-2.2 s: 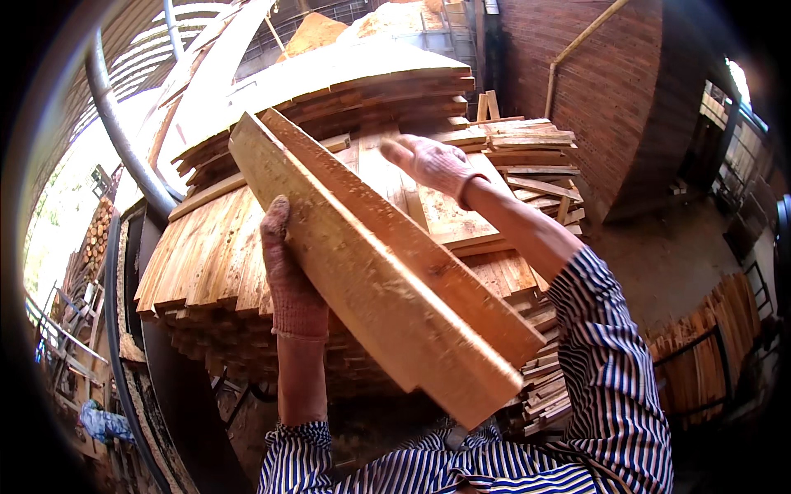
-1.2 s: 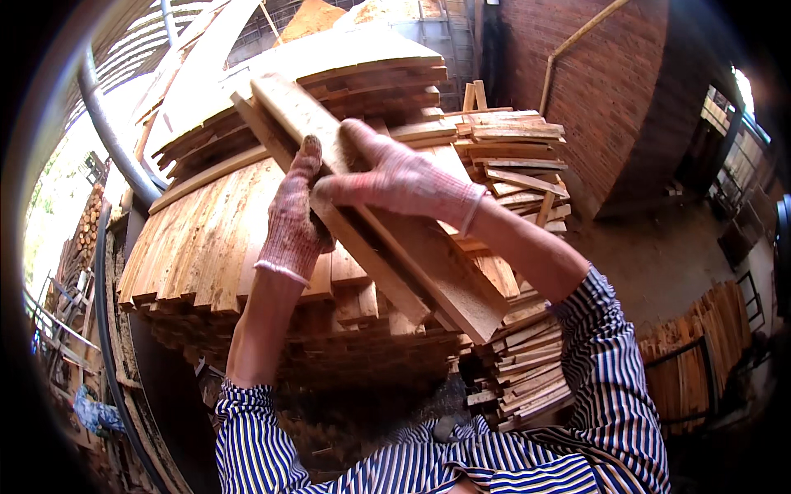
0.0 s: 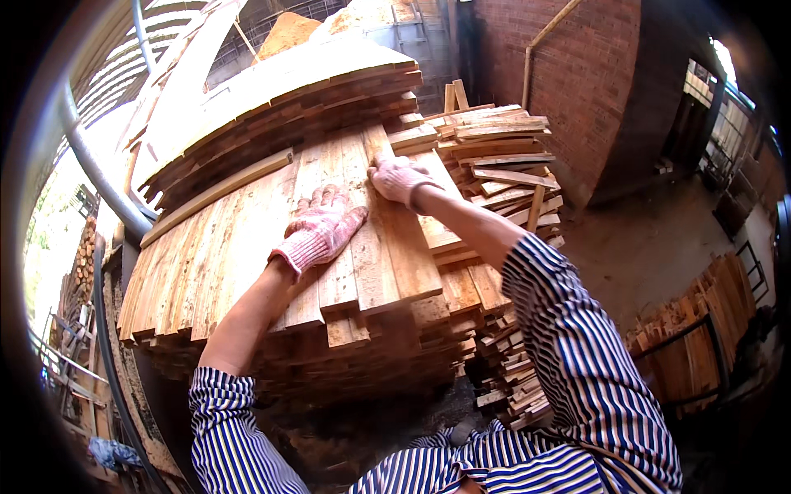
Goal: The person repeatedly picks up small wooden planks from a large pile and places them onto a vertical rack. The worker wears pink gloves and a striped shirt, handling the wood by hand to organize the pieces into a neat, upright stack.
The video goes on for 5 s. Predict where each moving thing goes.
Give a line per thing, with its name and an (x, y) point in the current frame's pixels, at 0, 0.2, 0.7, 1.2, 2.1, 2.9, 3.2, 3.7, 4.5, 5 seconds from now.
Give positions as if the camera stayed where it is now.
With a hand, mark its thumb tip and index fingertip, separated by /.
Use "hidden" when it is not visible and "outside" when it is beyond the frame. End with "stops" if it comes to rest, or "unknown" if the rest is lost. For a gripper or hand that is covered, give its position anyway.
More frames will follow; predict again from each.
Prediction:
bunch of wide rough planks: (377, 222) (370, 225) (376, 196) stops
bunch of yellowish planks: hidden hidden hidden hidden (528, 358) (547, 322) (529, 367) (560, 339) (473, 193) (441, 232)
left hand: (361, 213)/(341, 188) (388, 254)/(365, 215) (430, 315)/(438, 282) (524, 317)/(511, 310) (512, 310)/(508, 295) (527, 328)/(520, 336) (549, 328)/(550, 344) (557, 335)/(560, 335) (514, 385)/(517, 316) (347, 174)/(389, 160)
right hand: (368, 173)/(382, 167) (374, 160)/(384, 159) (616, 205)/(616, 198) (514, 431)/(519, 432) (530, 341)/(530, 348) (546, 321)/(539, 323) (541, 370)/(529, 370) (565, 359)/(582, 339) (446, 182)/(454, 167) (430, 247)/(418, 166)

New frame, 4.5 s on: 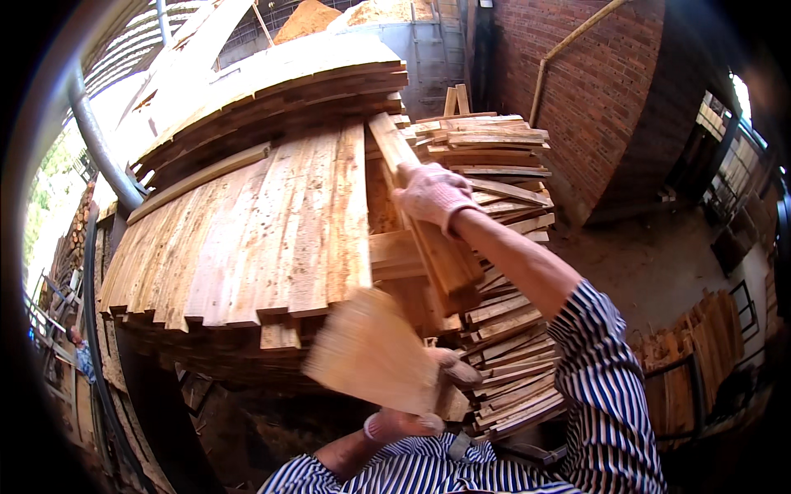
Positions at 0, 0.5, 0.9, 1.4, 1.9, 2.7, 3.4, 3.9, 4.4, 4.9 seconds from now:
bunch of yellowish planks: (423, 210) (363, 254) (412, 207) (367, 211) stops
bunch of light brown planks: hidden hidden hidden hidden (516, 319) (523, 328) (537, 374) (585, 323) (374, 308) (220, 333)
few tan planks: hidden hidden hidden hidden hidden hidden hidden hidden (535, 259) (413, 181)
left hand: (432, 425)/(452, 349) (257, 193)/(324, 172) (420, 315)/(402, 251) (494, 406)/(504, 375) (471, 357)/(460, 365) (485, 349)/(480, 358) (511, 386)/(510, 394) (566, 347)/(564, 341) (459, 379)/(459, 360) (254, 372)/(270, 297)
right hand: (401, 194)/(415, 178) (346, 271)/(346, 182) (402, 170)/(406, 163) (529, 214)/(535, 199) (482, 439)/(482, 441) (497, 342)/(503, 346) (501, 417)/(501, 414) (554, 387)/(586, 363) (542, 289)/(550, 230) (400, 180)/(407, 165)

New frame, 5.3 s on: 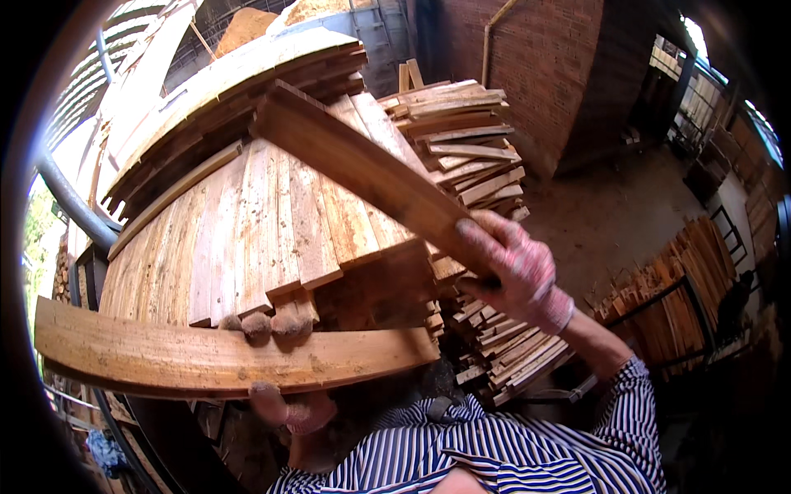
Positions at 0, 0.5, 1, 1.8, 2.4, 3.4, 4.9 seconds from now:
bunch of light brown planks: (235, 358) (224, 361) (255, 231) (213, 210) (202, 209) (300, 120) hidden
few tan planks: (377, 179) (343, 163) hidden hidden hidden hidden hidden
narrow tan plank: hidden hidden hidden (157, 181) (174, 196) (181, 188) hidden
left hand: (258, 387)/(243, 316) (264, 395)/(250, 327) (158, 247)/(216, 197) (160, 188)/(163, 157) (164, 217)/(170, 192) (160, 201)/(164, 185) (397, 384)/(389, 382)
right hand: (464, 272)/(463, 211) (437, 230)/(415, 172) (197, 251)/(189, 200) (275, 192)/(258, 165) (270, 206)/(262, 166) (315, 117)/(297, 107) (525, 367)/(534, 361)

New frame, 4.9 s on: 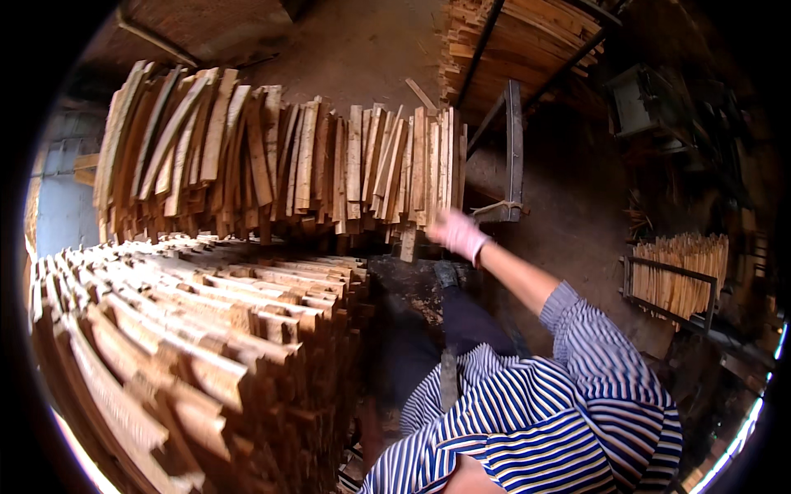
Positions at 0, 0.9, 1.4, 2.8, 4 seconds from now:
bunch of thick pale slats: (426, 167) (427, 169) (436, 181) (132, 476) outside
bunch of thick pale slats: (450, 161) (434, 159) (442, 161) hidden (184, 486)
left hand: (367, 369)/(363, 368) (429, 218)/(420, 211) (430, 197)/(439, 210) unknown
right hand: (427, 233)/(430, 208) (431, 202)/(453, 197) (430, 228)/(437, 227) unknown

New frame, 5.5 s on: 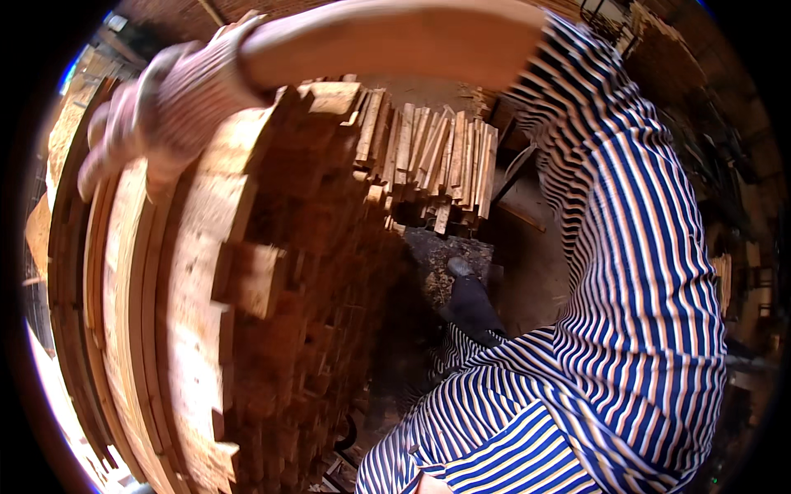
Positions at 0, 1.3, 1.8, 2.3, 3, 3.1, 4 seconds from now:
bundle of narrow pale slats: (467, 161) (471, 171) (469, 172) (456, 162) (464, 165) (465, 166) (471, 179)
left hand: (235, 420)/(214, 389) (447, 190)/(455, 201) (447, 180)/(458, 195) (441, 180)/(451, 190) (461, 164)/(448, 166) (465, 167)/(451, 167) (466, 182)/(467, 191)
right hand: (151, 174)/(94, 174) (481, 179)/(502, 182) (468, 177)/(481, 182) (455, 164)/(464, 167) (467, 168)/(474, 179) (469, 169)/(478, 181) (473, 179)/(472, 189)

